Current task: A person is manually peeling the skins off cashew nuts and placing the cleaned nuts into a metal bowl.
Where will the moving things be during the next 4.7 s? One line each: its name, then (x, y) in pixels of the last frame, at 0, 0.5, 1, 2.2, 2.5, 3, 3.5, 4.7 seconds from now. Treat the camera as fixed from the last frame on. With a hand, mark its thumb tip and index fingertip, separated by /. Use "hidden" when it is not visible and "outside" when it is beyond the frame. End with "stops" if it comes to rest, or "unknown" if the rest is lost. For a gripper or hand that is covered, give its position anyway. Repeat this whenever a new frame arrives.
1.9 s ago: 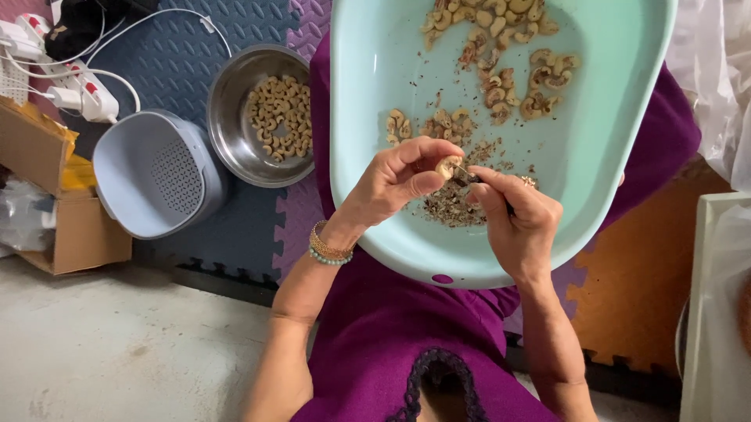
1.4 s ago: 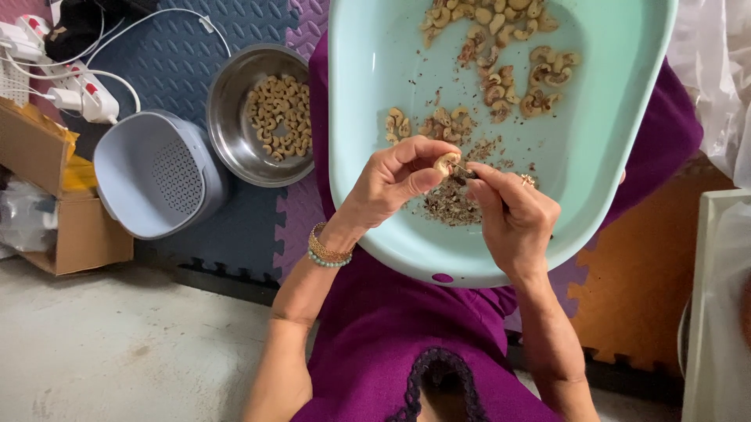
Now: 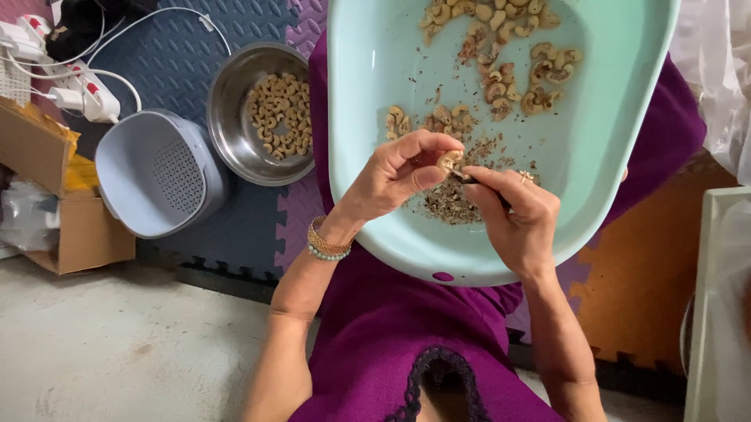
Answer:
small black-handled peeling knife: (481, 186) (479, 184) (479, 184) (479, 183) (482, 180) (479, 181) (482, 182) (509, 174)
left hand: (442, 177)/(459, 151) (443, 175)/(456, 149) (443, 174)/(456, 146) (431, 165)/(449, 140) (434, 166)/(452, 141) (430, 166)/(450, 147) (438, 163)/(457, 136) (440, 178)/(456, 153)
right hand: (473, 181)/(467, 172) (470, 178)/(466, 167) (469, 174)/(466, 160) (472, 176)/(468, 162) (478, 174)/(471, 162) (473, 174)/(462, 168) (477, 174)/(469, 162) (503, 162)/(501, 151)

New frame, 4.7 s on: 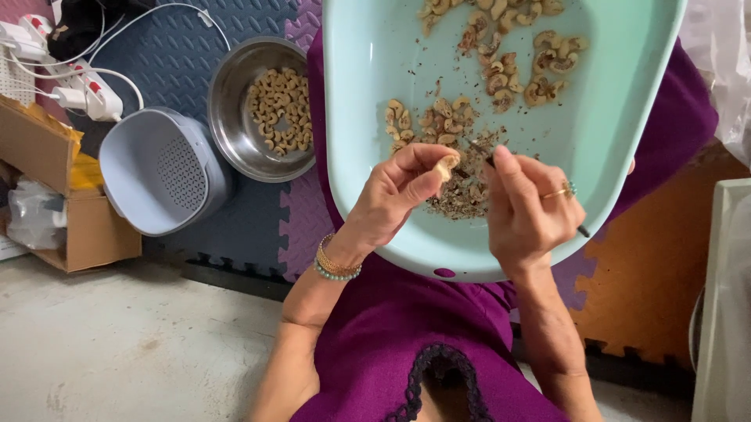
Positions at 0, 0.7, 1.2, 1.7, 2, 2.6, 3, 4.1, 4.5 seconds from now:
small black-handled peeling knife: (507, 171) (489, 182) (498, 174) (487, 183) (490, 184) (491, 183) (491, 190) stops
left hand: (436, 177)/(452, 150) (438, 176)/(449, 147) (440, 174)/(453, 149) (453, 175)/(457, 151) (453, 175)/(454, 154) (442, 164)/(450, 145) (451, 184)/(450, 146) (448, 192)/(447, 158) (447, 186)/(449, 149)
right hand: (500, 159)/(498, 148) (473, 174)/(473, 162) (490, 167)/(490, 157) (477, 176)/(477, 165) (479, 173)/(477, 162) (480, 176)/(477, 167) (481, 182)/(476, 174) stops

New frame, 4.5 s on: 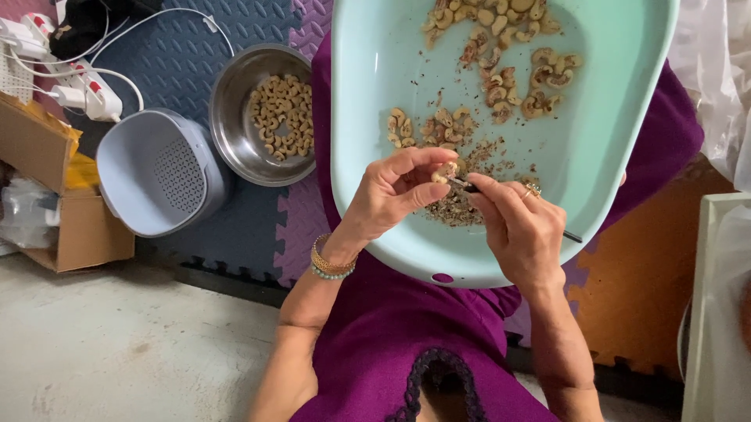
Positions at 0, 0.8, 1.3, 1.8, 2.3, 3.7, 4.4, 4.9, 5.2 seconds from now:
small black-handled peeling knife: (486, 196) (493, 196) (488, 200) (489, 198) (485, 199) (480, 201) (498, 182) (481, 195) (477, 196)
right hand: (479, 191)/(473, 179) (487, 193)/(483, 183) (483, 196)/(476, 187) (487, 195)/(478, 184) (473, 197)/(470, 188) (474, 190)/(469, 185) (488, 170)/(490, 165) (469, 185)/(467, 176) (466, 187)/(464, 178)

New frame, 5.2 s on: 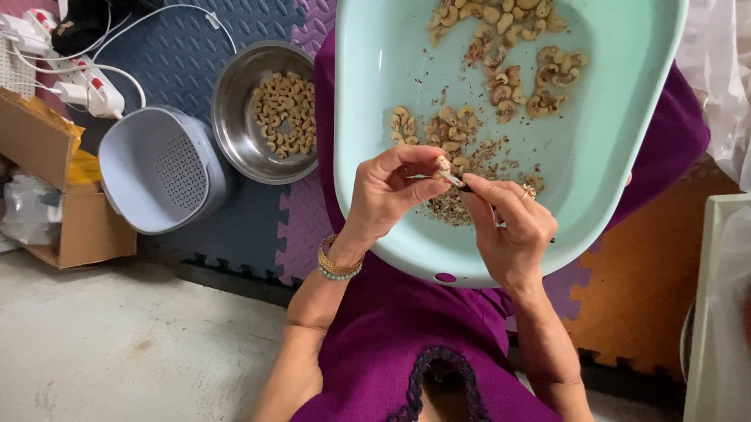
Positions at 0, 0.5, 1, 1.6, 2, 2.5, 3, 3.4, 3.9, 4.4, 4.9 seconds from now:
pale cashew nut: (442, 166) (442, 170) (439, 173) (442, 168) (442, 168) (449, 176) (449, 170) (448, 170) (453, 180) (442, 170) (442, 166)
small black-handled peeling knife: (480, 196) (480, 197) (485, 194) (478, 199) (477, 202) (490, 189) (480, 197) (478, 197) (487, 180) (479, 197) (475, 196)
left hand: (442, 188)/(438, 154) (443, 193)/(441, 160) (438, 194)/(436, 157) (441, 191)/(435, 158) (442, 190)/(435, 155) (449, 196)/(446, 164) (445, 183)/(447, 163) (445, 183)/(443, 164) (444, 194)/(448, 179) (438, 181)/(438, 160) (435, 178)/(438, 160)
right hand: (469, 186)/(467, 177) (469, 187)/(467, 178) (479, 186)/(475, 175) (462, 190)/(466, 180) (464, 193)/(464, 183) (480, 178)/(482, 173) (469, 186)/(470, 175) (469, 186)/(470, 176) (481, 171)/(480, 159) (465, 187)/(465, 179) (463, 186)/(463, 178)

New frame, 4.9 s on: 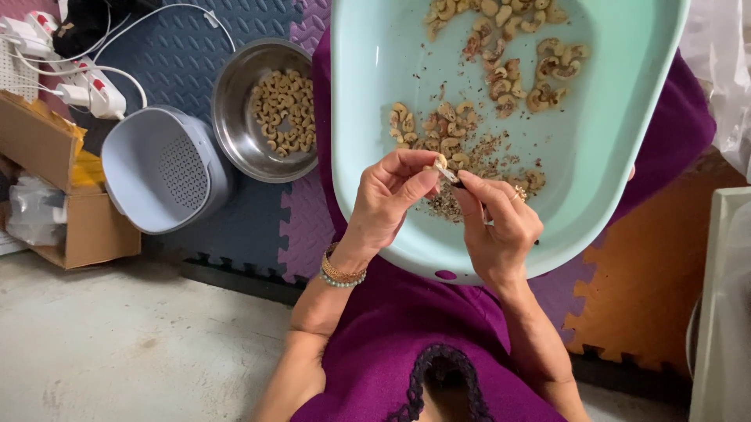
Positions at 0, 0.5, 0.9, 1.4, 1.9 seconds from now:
pale cashew nut: (440, 163) (446, 179) (439, 170) (438, 170) (438, 162)
small black-handled peeling knife: (473, 193) (493, 178) (476, 193) stops
left hand: (433, 176)/(436, 157) (440, 187)/(446, 172) (433, 182)/(437, 161) (431, 183)/(435, 162) (431, 179)/(433, 154)
right hand: (462, 184)/(461, 175) (487, 167)/(483, 155) (469, 184)/(458, 176) (467, 186)/(456, 177) (462, 185)/(458, 172)

